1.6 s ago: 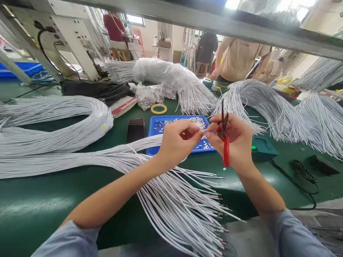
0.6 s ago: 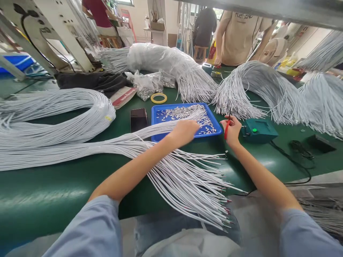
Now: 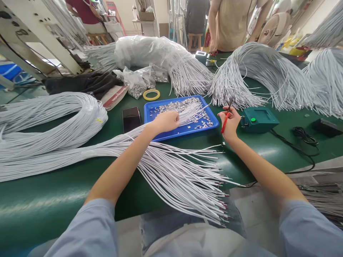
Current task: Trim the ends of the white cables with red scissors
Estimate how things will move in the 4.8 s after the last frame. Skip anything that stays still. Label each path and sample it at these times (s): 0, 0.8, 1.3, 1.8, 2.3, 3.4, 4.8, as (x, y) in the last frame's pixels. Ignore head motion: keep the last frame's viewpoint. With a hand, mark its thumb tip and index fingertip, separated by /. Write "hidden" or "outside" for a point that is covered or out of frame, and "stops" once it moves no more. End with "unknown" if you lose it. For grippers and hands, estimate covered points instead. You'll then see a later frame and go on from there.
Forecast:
red-handled scissors: (227, 117) (216, 121) (215, 122) (215, 123) (212, 123) (207, 128) (214, 123)
white cable: (185, 116) (197, 136) (198, 136) (198, 136) (192, 136) stops
left hand: (177, 122)/(176, 124) (207, 128)/(203, 131) (208, 130)/(204, 132) (208, 130)/(204, 132) (202, 120)/(199, 123) (204, 125)/(203, 126) (201, 120)/(199, 123)
right hand: (220, 113)/(223, 110) (204, 124)/(207, 117) (202, 125)/(206, 119) (203, 125)/(206, 119) (204, 124)/(204, 119) (201, 131)/(198, 125) (205, 124)/(205, 119)

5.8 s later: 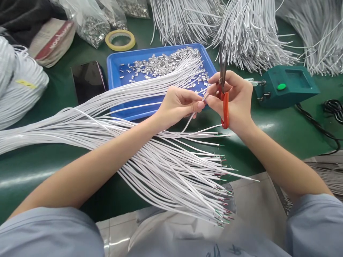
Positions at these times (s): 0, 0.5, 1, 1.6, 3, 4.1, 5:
red-handled scissors: (223, 93) (228, 89) (223, 94) (234, 78) (246, 72) (226, 85) (226, 85)
white cable: hidden hidden hidden hidden (227, 123) (198, 115) (195, 115)
left hand: (211, 107)/(205, 109) (211, 105)/(202, 106) (211, 104)/(200, 105) (211, 121)/(209, 117) (226, 133)/(218, 136) (214, 104)/(205, 104) (213, 100)/(205, 107)
right hand: (203, 93)/(200, 84) (205, 88)/(204, 83) (200, 93)/(207, 85) (219, 79)/(226, 66) (230, 60)/(239, 63) (203, 92)/(210, 78) (204, 90)/(210, 80)

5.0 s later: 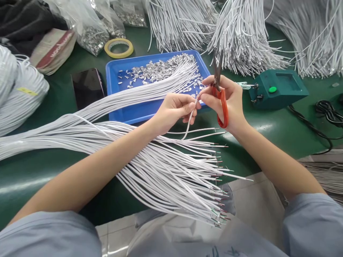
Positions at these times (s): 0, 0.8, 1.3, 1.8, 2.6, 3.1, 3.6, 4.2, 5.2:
red-handled scissors: (219, 90) (202, 104) (204, 103) (217, 94) (214, 109) (216, 102) (220, 106) (222, 95) (217, 95)
white cable: (190, 119) (183, 120) (181, 119) (187, 123) (188, 126) (184, 124) (194, 126) (193, 126) (189, 125)
left hand: (206, 105)/(199, 111) (198, 97)/(197, 104) (191, 93)/(190, 102) (205, 107)/(200, 112) (206, 114)/(199, 115) (206, 109)/(196, 110) (204, 113)/(204, 117) (206, 112)/(203, 116) (201, 110)/(197, 112)
right hand: (198, 95)/(203, 86) (195, 110)/(190, 100) (198, 108)/(193, 105) (194, 100)/(200, 91) (194, 109)/(199, 91) (200, 99)/(205, 88) (200, 104)/(207, 95) (196, 110)/(209, 93) (204, 96)/(209, 88)

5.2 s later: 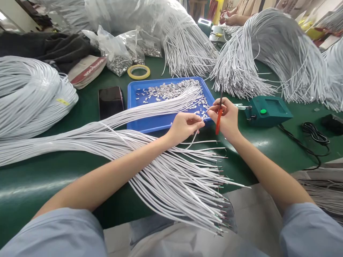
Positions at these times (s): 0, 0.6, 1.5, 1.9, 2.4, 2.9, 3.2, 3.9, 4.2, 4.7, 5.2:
red-handled scissors: (220, 113) (228, 106) (229, 106) (229, 107) (230, 107) (220, 111) (222, 111) (220, 112) (221, 111) (210, 117) (207, 119)
white cable: (195, 136) (208, 153) hidden hidden hidden hidden hidden hidden hidden hidden hidden
white cable: hidden hidden (178, 105) (180, 102) (212, 138) (193, 130) (192, 131) (193, 132) (191, 132) (189, 129) (188, 132)
left hand: (206, 124)/(203, 125) (205, 153)/(207, 158) (177, 108)/(175, 110) (179, 102)/(180, 110) (226, 138)/(219, 141) (210, 123)/(204, 121) (210, 123)/(202, 122) (210, 122)/(203, 125) (208, 122)/(204, 121) (202, 111)/(199, 115) (202, 114)/(202, 118)
right hand: (209, 113)/(213, 107) (219, 104)/(223, 101) (220, 104)/(224, 101) (221, 104)/(224, 101) (218, 103)/(223, 99) (204, 113)/(210, 107) (203, 112)/(210, 108) (203, 114)/(207, 108) (203, 109)/(205, 105) (202, 121)/(199, 112) (201, 123)/(198, 115)

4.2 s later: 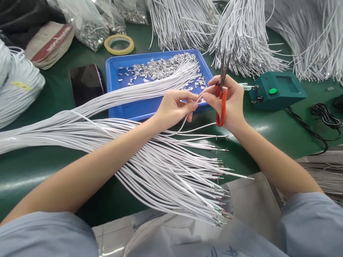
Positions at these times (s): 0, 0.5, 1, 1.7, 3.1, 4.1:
red-handled scissors: (221, 91) (207, 101) (204, 103) (216, 96) (226, 95) (220, 95)
left hand: (205, 107)/(201, 106) (198, 92)/(194, 98) (198, 97)/(198, 101) (195, 93)/(193, 96) (202, 105)/(195, 106) (204, 107)/(198, 108)
right hand: (199, 89)/(202, 85) (198, 105)/(195, 95) (197, 108)/(193, 98) (202, 97)/(202, 90) (206, 95)/(212, 88) (198, 100)/(206, 88)

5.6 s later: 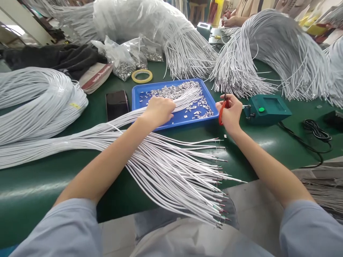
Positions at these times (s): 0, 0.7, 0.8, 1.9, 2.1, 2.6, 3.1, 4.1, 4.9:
red-handled scissors: (223, 106) (227, 103) (227, 103) (220, 107) (220, 108) (216, 111) (217, 111) (213, 114) (208, 119)
white cable: hidden (173, 101) (174, 95) (194, 127) (195, 128) (196, 131) (194, 133) (187, 131) (187, 133)
left hand: (171, 112)/(170, 112) (169, 101)/(168, 101) (170, 95)/(170, 96) (204, 116)/(200, 117) (206, 122)/(203, 118) (208, 122)/(201, 124) (210, 122)/(201, 124) (197, 111)/(197, 116) (202, 114)/(200, 117)
right hand: (216, 103)/(219, 98) (218, 102)/(221, 98) (219, 102)/(222, 98) (206, 108)/(210, 103) (205, 108)/(209, 104) (200, 112)/(205, 108) (201, 112)/(207, 108) (202, 117)/(201, 110) (202, 122)/(197, 114)

